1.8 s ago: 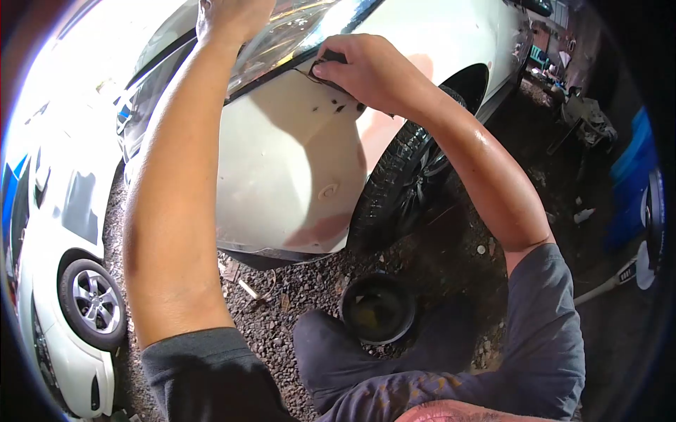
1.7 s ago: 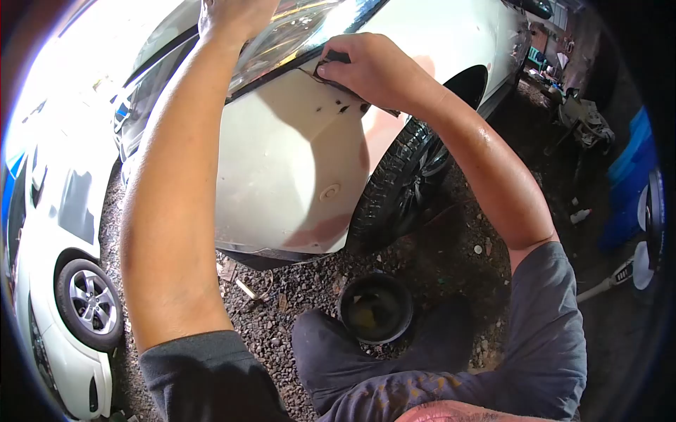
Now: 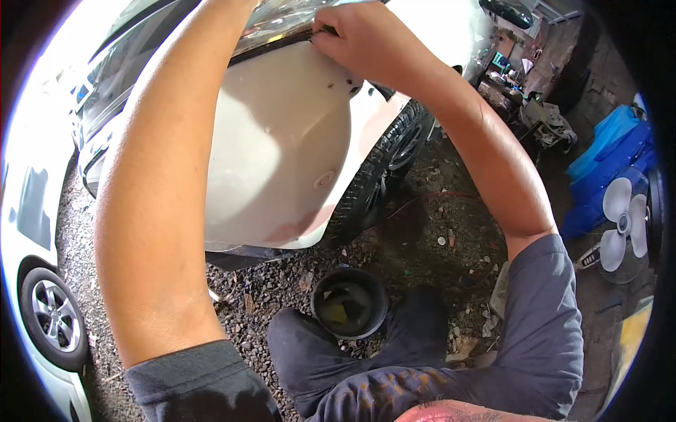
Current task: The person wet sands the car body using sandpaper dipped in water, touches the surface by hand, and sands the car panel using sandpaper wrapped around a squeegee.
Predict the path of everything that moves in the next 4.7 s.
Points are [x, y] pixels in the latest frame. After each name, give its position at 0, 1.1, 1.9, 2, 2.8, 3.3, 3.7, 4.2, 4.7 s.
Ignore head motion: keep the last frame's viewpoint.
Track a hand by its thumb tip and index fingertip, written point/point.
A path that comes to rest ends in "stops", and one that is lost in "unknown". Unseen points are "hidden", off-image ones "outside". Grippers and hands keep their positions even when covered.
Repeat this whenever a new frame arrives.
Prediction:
dark sandpaper wrapped around a squeegee: hidden [333, 29] [343, 35] [325, 24] [326, 44] hidden hidden hidden hidden

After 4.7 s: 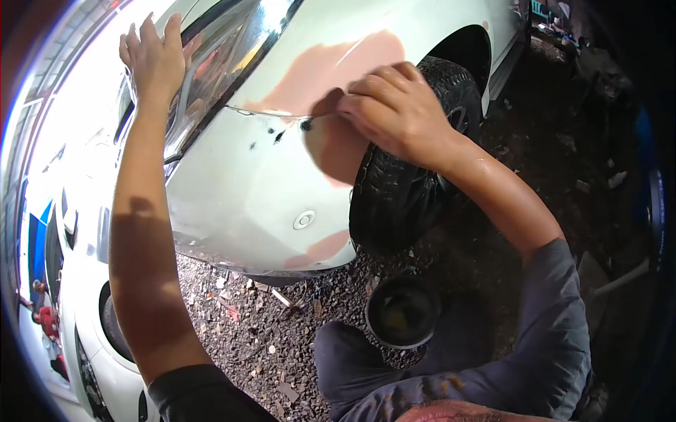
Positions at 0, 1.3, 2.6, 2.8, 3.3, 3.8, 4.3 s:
dark sandpaper wrapped around a squeegee: hidden hidden hidden hidden hidden [479, 273] [462, 276]
left hand: [181, 27]/[152, 16] [178, 32]/[153, 20] [178, 33]/[168, 20] [273, 121]/[245, 65] [445, 139]/[447, 93] [415, 320]/[414, 312] [415, 310]/[414, 300]
right hand: [360, 112]/[353, 101] [348, 119]/[340, 106] [421, 217]/[426, 214] [418, 258]/[421, 255] [450, 236]/[451, 233] [483, 259]/[482, 258] [464, 262]/[464, 260]

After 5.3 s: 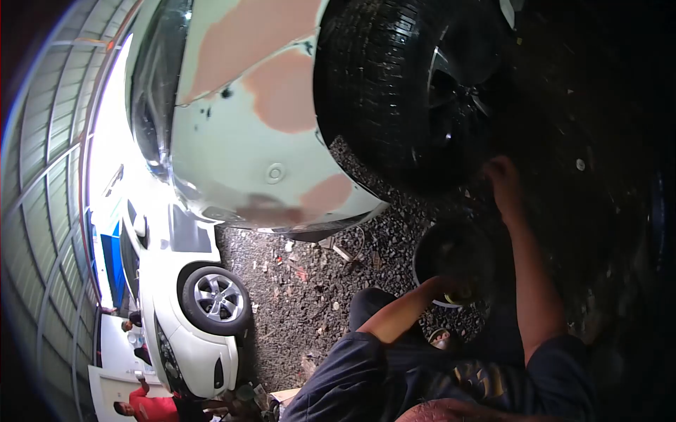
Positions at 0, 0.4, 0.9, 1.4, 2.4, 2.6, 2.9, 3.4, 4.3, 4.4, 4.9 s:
dark sandpaper wrapped around a squeegee: hidden hidden hidden hidden [439, 216] [426, 233] hidden hidden [450, 230] [445, 228] [424, 233]
yellow-green sponge: [456, 289] [438, 260] [193, 91] hidden hidden [281, 61] hidden hidden hidden [456, 273] [456, 273]
left hand: [470, 292]/[473, 292] [441, 268]/[443, 257] [216, 97]/[185, 63] [216, 21]/[224, 13] [316, 45]/[317, 50] [354, 88]/[361, 76] [453, 213]/[452, 209] [466, 266]/[456, 256] [450, 253]/[439, 233] [442, 247]/[432, 230] [418, 239]/[422, 241]
right hand: [488, 165]/[487, 164] [495, 154]/[492, 152] [487, 147]/[481, 141] [469, 148]/[466, 144] [427, 200]/[425, 201] [416, 218]/[412, 218] [420, 236]/[417, 234] [473, 229]/[461, 215] [443, 228]/[448, 225] [446, 222]/[450, 218] [431, 225]/[431, 224]

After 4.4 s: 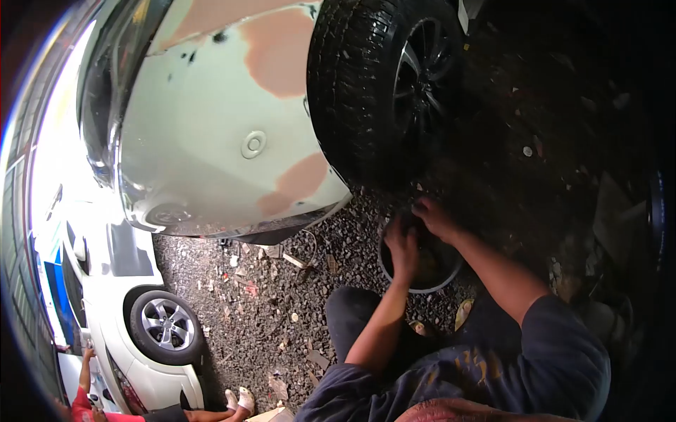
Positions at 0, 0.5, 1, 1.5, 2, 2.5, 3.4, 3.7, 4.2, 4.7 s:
dark sandpaper wrapped around a squeegee: [412, 214] [395, 218] [384, 218] [404, 212] [407, 218] [404, 221] [404, 226] [406, 227] [411, 226] [415, 223]
left hand: [413, 232]/[400, 217] [389, 226]/[393, 228] [390, 227]/[367, 221] [408, 227]/[396, 213] [407, 224]/[404, 219] [396, 222]/[395, 220] [394, 224]/[398, 230] [396, 226]/[400, 232] [408, 227]/[409, 237] [412, 229]/[412, 237]
right hand: [412, 208]/[414, 205] [403, 209]/[401, 209] [400, 218]/[399, 219] [408, 213]/[408, 210] [402, 210]/[408, 209] [401, 222]/[411, 217] [401, 225]/[404, 227] [403, 225]/[406, 228] [405, 220]/[408, 222] [405, 212]/[410, 216]

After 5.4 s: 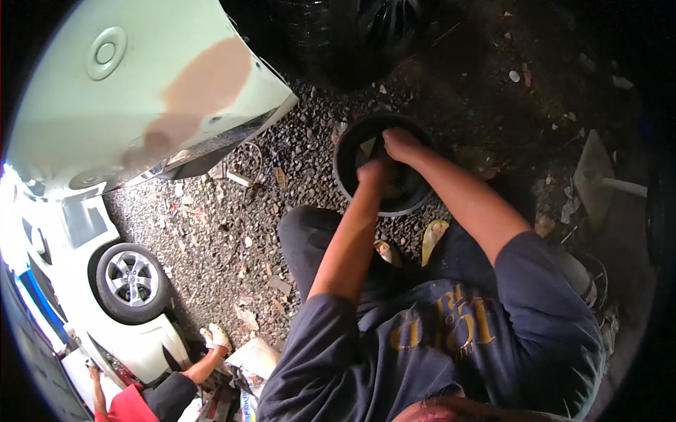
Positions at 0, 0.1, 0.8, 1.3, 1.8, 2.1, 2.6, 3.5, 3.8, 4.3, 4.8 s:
dark sandpaper wrapped around a squeegee: [379, 151] [379, 160] [483, 134] hidden hidden hidden hidden hidden hidden hidden hidden
left hand: [385, 167]/[382, 167] [387, 172]/[383, 172] [475, 107]/[468, 120] unknown
right hand: [385, 139]/[388, 139] [388, 145]/[388, 147] [495, 116]/[496, 143] unknown

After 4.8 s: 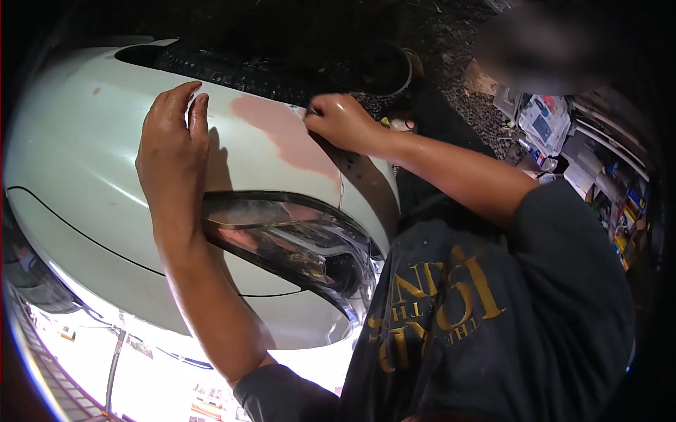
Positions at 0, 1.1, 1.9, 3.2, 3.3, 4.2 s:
dark sandpaper wrapped around a squeegee: [312, 111] [279, 87] [276, 85] [302, 106] [282, 90] [323, 124]
right hand: [309, 119]/[313, 116] [285, 100]/[290, 99] [280, 96]/[286, 95] [306, 114]/[309, 111] [289, 100]/[293, 99] [329, 137]/[334, 133]

